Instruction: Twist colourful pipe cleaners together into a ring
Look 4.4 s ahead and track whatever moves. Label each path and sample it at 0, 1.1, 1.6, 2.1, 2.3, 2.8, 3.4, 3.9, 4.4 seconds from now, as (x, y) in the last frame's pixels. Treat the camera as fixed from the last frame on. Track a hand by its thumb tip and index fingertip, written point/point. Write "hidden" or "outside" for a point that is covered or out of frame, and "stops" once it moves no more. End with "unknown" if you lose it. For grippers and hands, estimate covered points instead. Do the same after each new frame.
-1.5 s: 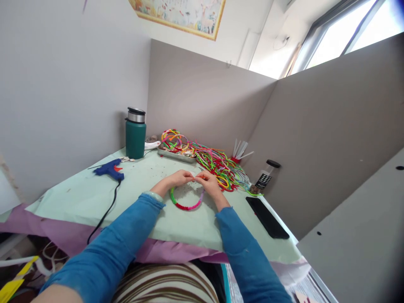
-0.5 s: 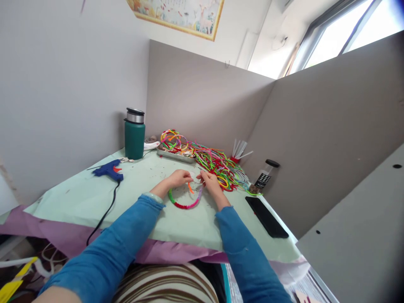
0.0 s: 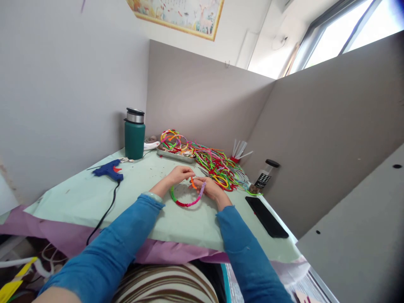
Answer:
left hand: (195, 174)/(193, 178) (194, 178)/(194, 179) (193, 179)/(190, 182) (194, 179)/(191, 182) (194, 178)/(191, 181) (196, 179)/(191, 180) (196, 178)/(192, 180) (198, 181)/(195, 182) (197, 183)/(191, 188)
right hand: (193, 181)/(191, 183) (200, 177)/(200, 178) (199, 177)/(199, 178) (193, 183)/(195, 184) (199, 175)/(196, 178) (197, 182)/(195, 183) (196, 183)/(194, 180) (198, 181)/(197, 181) (198, 179)/(198, 180)

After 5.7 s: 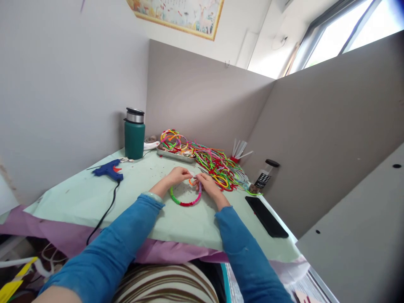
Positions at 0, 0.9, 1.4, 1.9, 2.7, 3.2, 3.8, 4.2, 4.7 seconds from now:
multicoloured pipe cleaner ring: (186, 205) (186, 206) (188, 208) (187, 214) (187, 209) stops
left hand: (193, 177)/(190, 179) (195, 177)/(194, 178) (195, 178)/(195, 178) (195, 185)/(195, 183) (194, 181)/(190, 182) (195, 179)/(190, 181) stops
right hand: (198, 176)/(195, 179) (193, 183)/(192, 183) (197, 180)/(198, 181) stops

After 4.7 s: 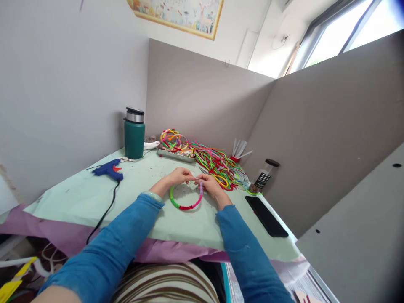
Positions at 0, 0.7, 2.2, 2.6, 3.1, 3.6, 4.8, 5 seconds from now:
left hand: (197, 179)/(192, 182) (196, 188)/(191, 190) (195, 181)/(193, 181) stops

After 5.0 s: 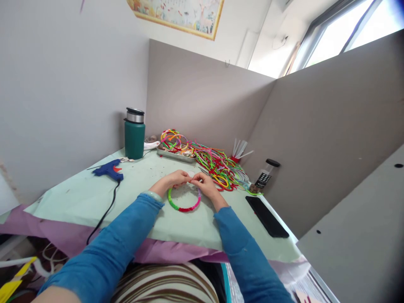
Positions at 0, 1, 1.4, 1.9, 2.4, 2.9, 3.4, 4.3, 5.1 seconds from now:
left hand: (195, 180)/(188, 182) (196, 182)/(189, 184) (194, 170)/(192, 183) (195, 182)/(190, 184) (193, 182)/(192, 183) (192, 183)/(189, 185) stops

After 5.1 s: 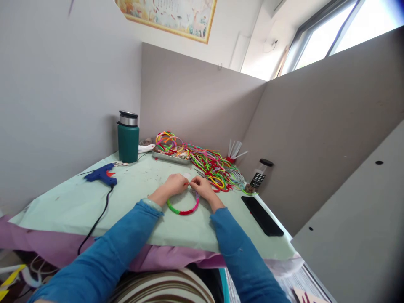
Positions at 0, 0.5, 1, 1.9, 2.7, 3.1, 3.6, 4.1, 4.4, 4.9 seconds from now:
light blue pipe cleaner: hidden hidden hidden (235, 172) (234, 167) (207, 173) (203, 176) stops
left hand: (186, 185)/(184, 187) (188, 184)/(186, 185) (189, 185)/(187, 185) (187, 186)/(187, 186) (190, 183)/(185, 186) (191, 181)/(189, 181) (191, 180)/(188, 188) (193, 180)/(188, 187) (193, 180)/(189, 185) (192, 176)/(187, 183)
right hand: (191, 184)/(191, 185) (192, 184)/(192, 185) (191, 183)/(193, 186) (237, 183)/(238, 178) (238, 169)/(234, 172) (203, 175)/(202, 176) (199, 180)/(198, 179) (216, 180)/(213, 178) stops

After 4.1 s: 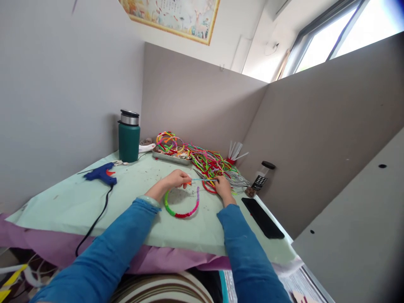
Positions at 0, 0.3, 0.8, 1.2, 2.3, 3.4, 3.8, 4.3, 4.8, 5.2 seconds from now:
light blue pipe cleaner: (205, 179) (204, 179) (205, 178) (210, 180) (210, 179) (197, 175) (200, 172) (196, 171) (194, 168) (195, 168)
right hand: (216, 181)/(214, 179) (217, 181)/(214, 179) (218, 181)/(214, 179) (226, 176)/(223, 174) (226, 183)/(225, 179) (205, 177)/(203, 180) (192, 178)/(192, 181) (195, 175)/(196, 179) (190, 179)/(192, 183) (191, 178)/(192, 182)

